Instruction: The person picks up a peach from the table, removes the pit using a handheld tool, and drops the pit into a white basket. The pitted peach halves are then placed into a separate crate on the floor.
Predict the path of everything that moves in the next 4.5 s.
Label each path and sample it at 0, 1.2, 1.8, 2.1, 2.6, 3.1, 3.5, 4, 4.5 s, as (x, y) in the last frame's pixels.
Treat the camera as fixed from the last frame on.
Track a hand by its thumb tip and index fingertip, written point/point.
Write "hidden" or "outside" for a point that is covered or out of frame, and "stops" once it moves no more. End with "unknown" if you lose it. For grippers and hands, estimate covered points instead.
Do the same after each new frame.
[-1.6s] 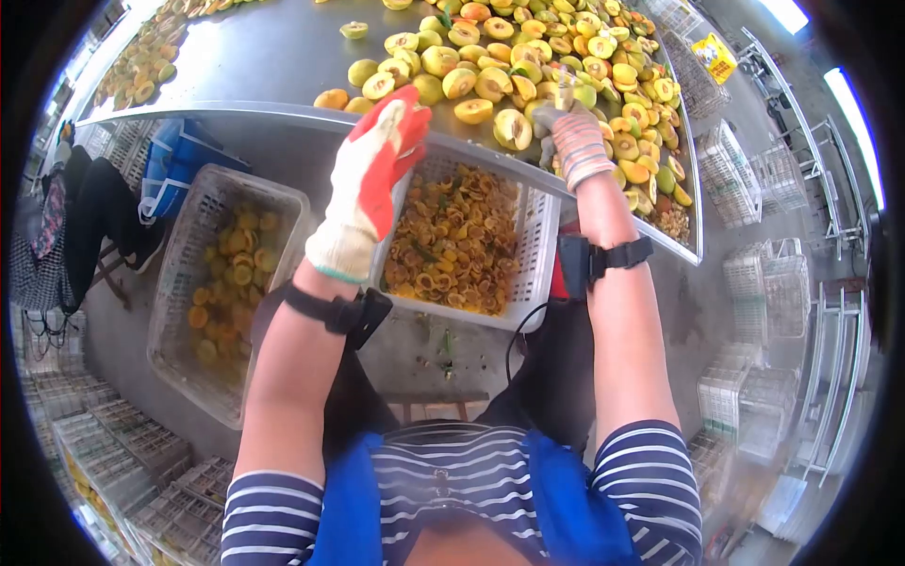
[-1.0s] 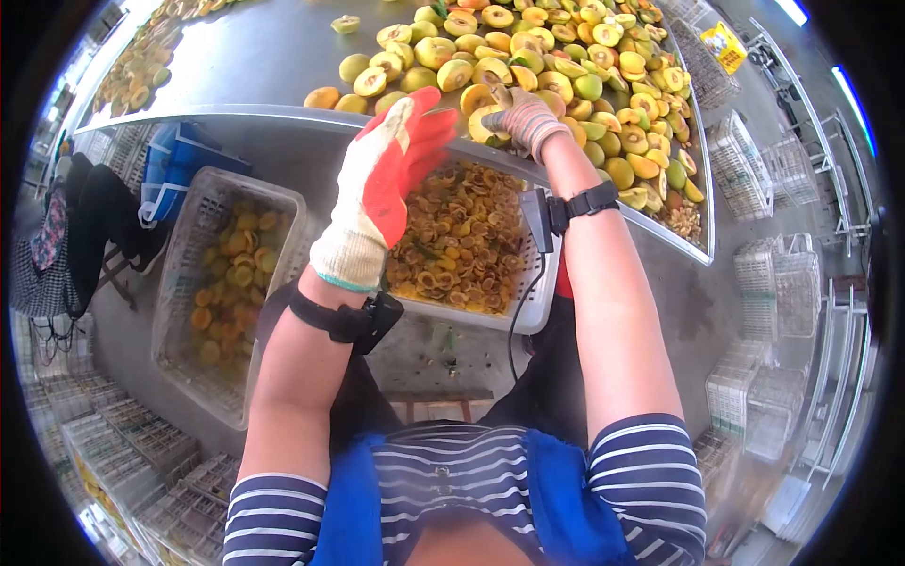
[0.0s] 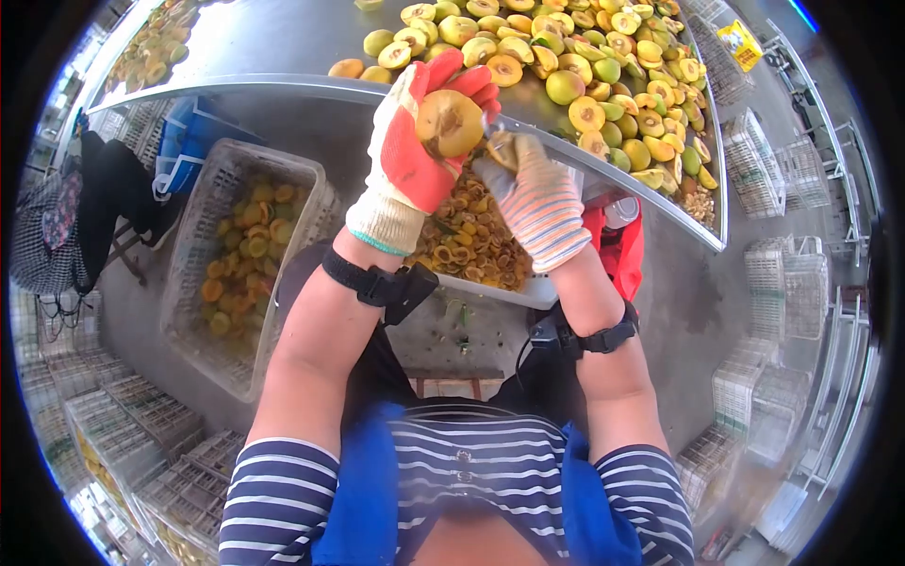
wooden-handled pitting tool: (495, 146) (470, 173) (468, 191) (470, 198) (517, 181) (527, 62) (508, 46) (489, 168) (490, 171)
yellow peach half: (448, 123) (472, 149) (481, 164) (483, 170) (461, 150) hidden hidden hidden hidden
orange peach half: (505, 69) (505, 69) (505, 69) (505, 69) (505, 69) (505, 69) (471, 49) (469, 151) (476, 166)
left hand: (452, 84)/(464, 61) (484, 94)/(509, 107) (521, 119)/(533, 149) (520, 129)/(532, 156) (446, 84)/(495, 95) (320, 88)/(325, 76) (355, 59)/(379, 48) (457, 85)/(516, 106) (500, 112)/(518, 127)
right hand: (477, 162)/(506, 136) (448, 207)/(449, 195) (459, 237)/(437, 219) (456, 238)/(443, 230) (496, 226)/(496, 216) (506, 86)/(530, 72) (459, 59)/(479, 77) (481, 188)/(501, 161) (501, 189)/(509, 174)

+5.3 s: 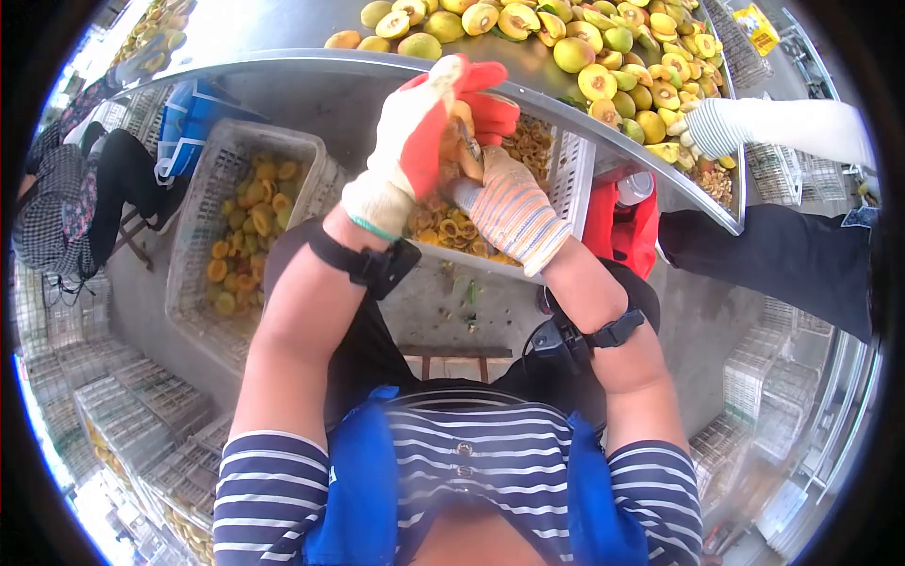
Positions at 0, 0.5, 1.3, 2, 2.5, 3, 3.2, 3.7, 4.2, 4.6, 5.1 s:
wooden-handled pitting tool: (468, 156) (476, 153) (477, 148) (469, 154) (469, 171) (462, 174) (463, 165) (456, 170) (450, 169) stops
orange peach half: (457, 127) (466, 125) (472, 116) (469, 136) (471, 139) (462, 155) (458, 135) (459, 136) (454, 139) (456, 148) (444, 138)
left hand: (458, 58)/(497, 72) (471, 63)/(508, 69) (473, 47)/(508, 68) (499, 66)/(520, 85) (500, 93)/(505, 107) (507, 108)/(509, 120) (471, 82)/(500, 96) (454, 71)/(490, 87) (482, 86)/(494, 97) (495, 106)/(504, 124) (449, 69)/(495, 94)
right hand: (445, 183)/(468, 158) (449, 178)/(459, 159) (464, 166)/(477, 142) (451, 191)/(456, 175) (447, 201)/(457, 198) (441, 203)/(443, 195) (435, 193)/(441, 183) (445, 192)/(466, 163) (436, 205)/(433, 199) (421, 205)/(432, 183) (436, 232)/(427, 217)

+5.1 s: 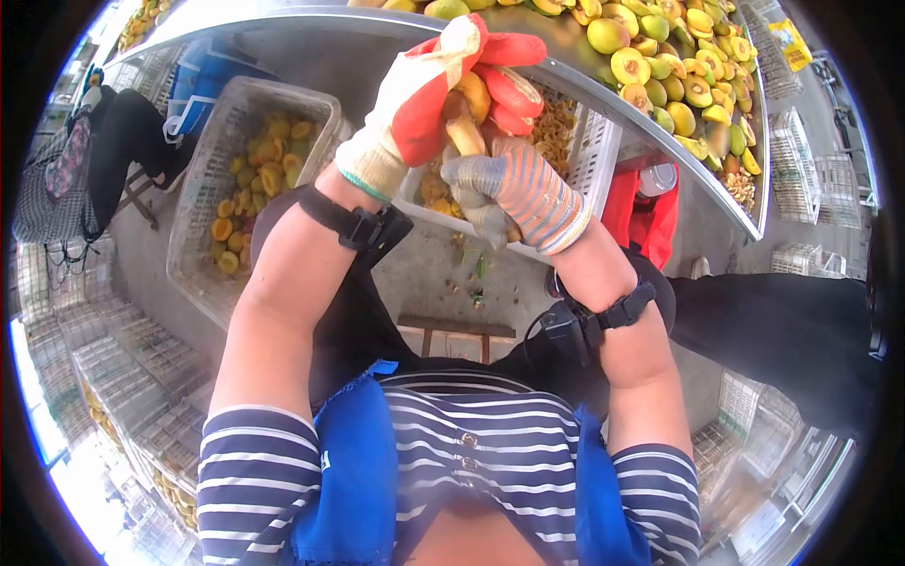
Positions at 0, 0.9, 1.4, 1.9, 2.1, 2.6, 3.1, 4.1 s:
wooden-handled pitting tool: (465, 136) (564, 128) (593, 10) (513, 21) (534, 33) (502, 65) (478, 88) (490, 104)
orange peach half: (470, 98) (230, 113) hidden hidden hidden hidden hidden hidden
blushed yellow peach half: (608, 34) (608, 34) (604, 21) (459, 44) (453, 58) (449, 65) (452, 61) (489, 67)
left hand: (482, 24)/(529, 58) (226, 42)/(235, 39) outside outside outside (485, 65)/(495, 12) (420, 2)/outside (488, 1)/(530, 13)
right hand: (452, 198)/(443, 182) (559, 156)/(582, 142) (599, 23)/(610, 11) (477, 30)/(488, 16) (479, 48)/(512, 35) (469, 89)/(498, 60) (463, 115)/(484, 100) (459, 146)/(451, 135)

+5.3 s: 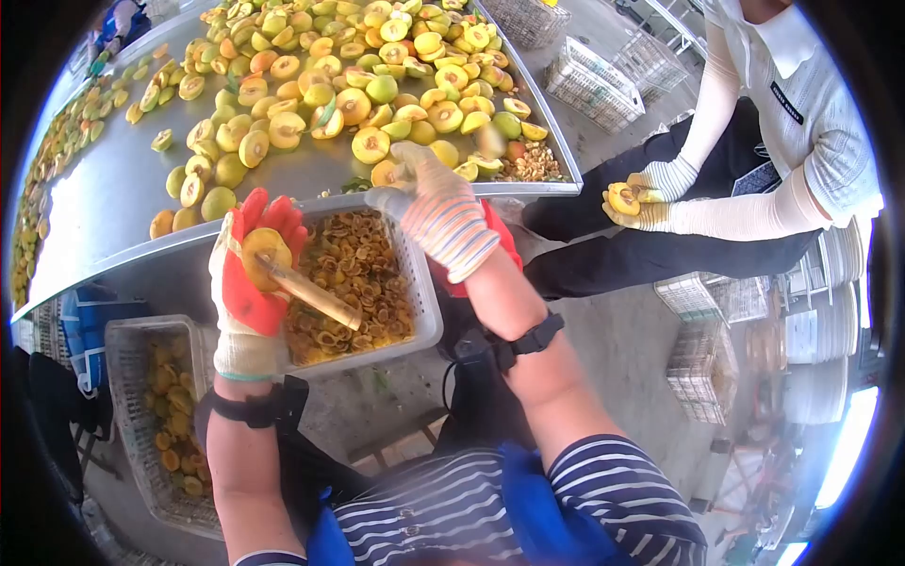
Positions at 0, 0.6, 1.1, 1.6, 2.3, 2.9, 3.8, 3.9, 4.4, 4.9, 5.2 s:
wooden-handled pitting tool: (311, 293) (292, 298) (306, 295) (293, 302) (289, 301) (289, 298) (291, 317) (292, 322) (284, 328) (304, 315) (359, 263)
blushed yellow peach half: (266, 256) (251, 255) (268, 251) (248, 260) (249, 287) (267, 268) (278, 298) (279, 293) (270, 296) (223, 301) (123, 372)
left hand: (233, 213)/(264, 193) (224, 209)/(255, 197) (237, 209)/(270, 196) (212, 221)/(248, 200) (224, 234)/(263, 219) (246, 210)/(293, 203) (283, 263)/(294, 242) (262, 247)/(294, 237) (233, 243)/(289, 236) (181, 257)/(228, 239) (92, 331)/(109, 314)
right hand: (373, 200)/(396, 154) (437, 104)/(414, 89) (471, 87)/(463, 70) (448, 96)/(448, 86) (284, 338)/(286, 313) (285, 341)/(290, 321) (293, 364)/(290, 356) (289, 367)/(289, 360) (289, 362)/(301, 361) (307, 371)/(308, 348) (360, 297)/(374, 266)

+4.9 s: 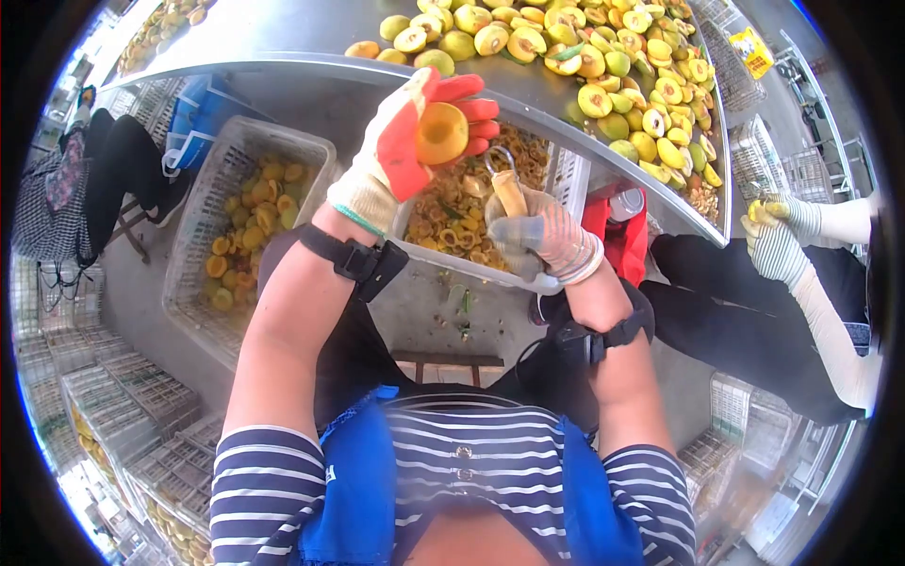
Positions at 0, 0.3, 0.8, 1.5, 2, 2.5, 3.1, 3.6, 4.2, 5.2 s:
wooden-handled pitting tool: (508, 191) (560, 183) (598, 87) (549, 118) (487, 151) (476, 163) (480, 169) (482, 173) stops
blushed yellow peach half: (441, 133) (266, 139) hidden hidden hidden hidden hidden hidden hidden hidden
yellow peach half: (594, 100) (594, 100) (589, 97) (476, 119) (465, 130) (472, 140) (488, 137) (492, 141) (493, 140) (482, 134)
left hand: (430, 70)/(479, 88) (262, 81)/(286, 82) (473, 68)/(498, 68) (502, 73)/(517, 64) (470, 74)/(509, 89) (497, 85)/(509, 115) (511, 85)/(535, 116) (512, 89)/(537, 121) (509, 85)/(541, 115) (475, 76)/(525, 93)
right hand: (481, 239)/(487, 222) (547, 211)/(566, 195) (589, 98)/(603, 88) (511, 138)/(530, 126) (505, 178)/(512, 161) (491, 191)/(500, 177) (461, 198)/(456, 195) (460, 210)/(450, 191) (461, 211)/(452, 190) (469, 215)/(458, 200)

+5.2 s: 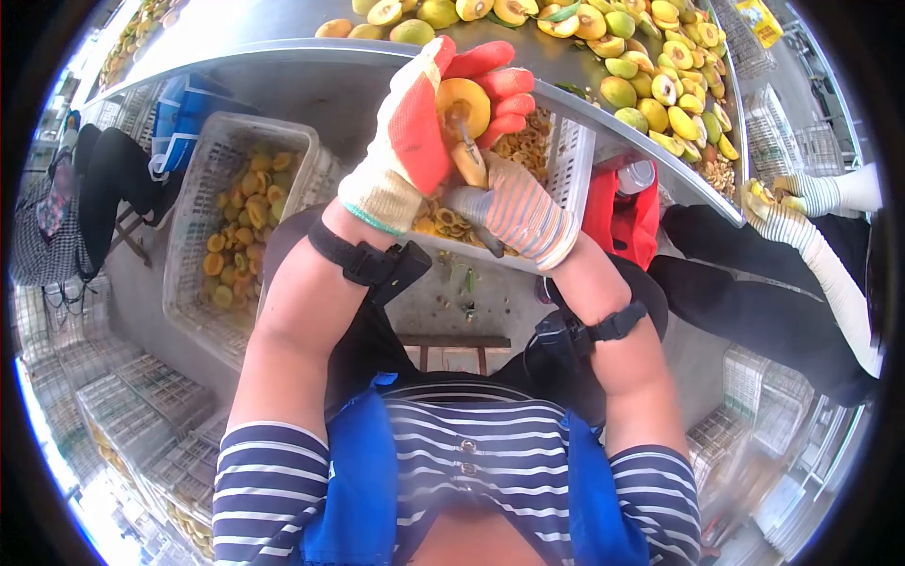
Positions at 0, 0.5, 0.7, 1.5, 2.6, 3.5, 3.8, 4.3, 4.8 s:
wooden-handled pitting tool: (468, 161) (467, 172) (465, 175) (523, 97) (495, 127) (589, 101) (611, 145) (621, 44) (510, 109)
yellow peach half: (461, 109) (479, 128) (487, 138) (468, 131) (453, 138) (431, 133) (153, 139) hidden hidden
left hand: (440, 43)/(507, 58) (477, 58)/(533, 89) (498, 74)/(544, 107) (464, 74)/(494, 79) (472, 136)/(482, 74) (398, 88)/(457, 72) (128, 140)/(159, 73) (133, 148)/(153, 119) (462, 49)/(502, 33)
right hand: (451, 205)/(437, 189) (447, 224)/(426, 198) (451, 223)/(434, 206) (501, 119)/(533, 110) (456, 169)/(464, 130) (513, 145)/(526, 125) (611, 162)/(622, 148) (604, 53)/(628, 51) (486, 142)/(514, 94)

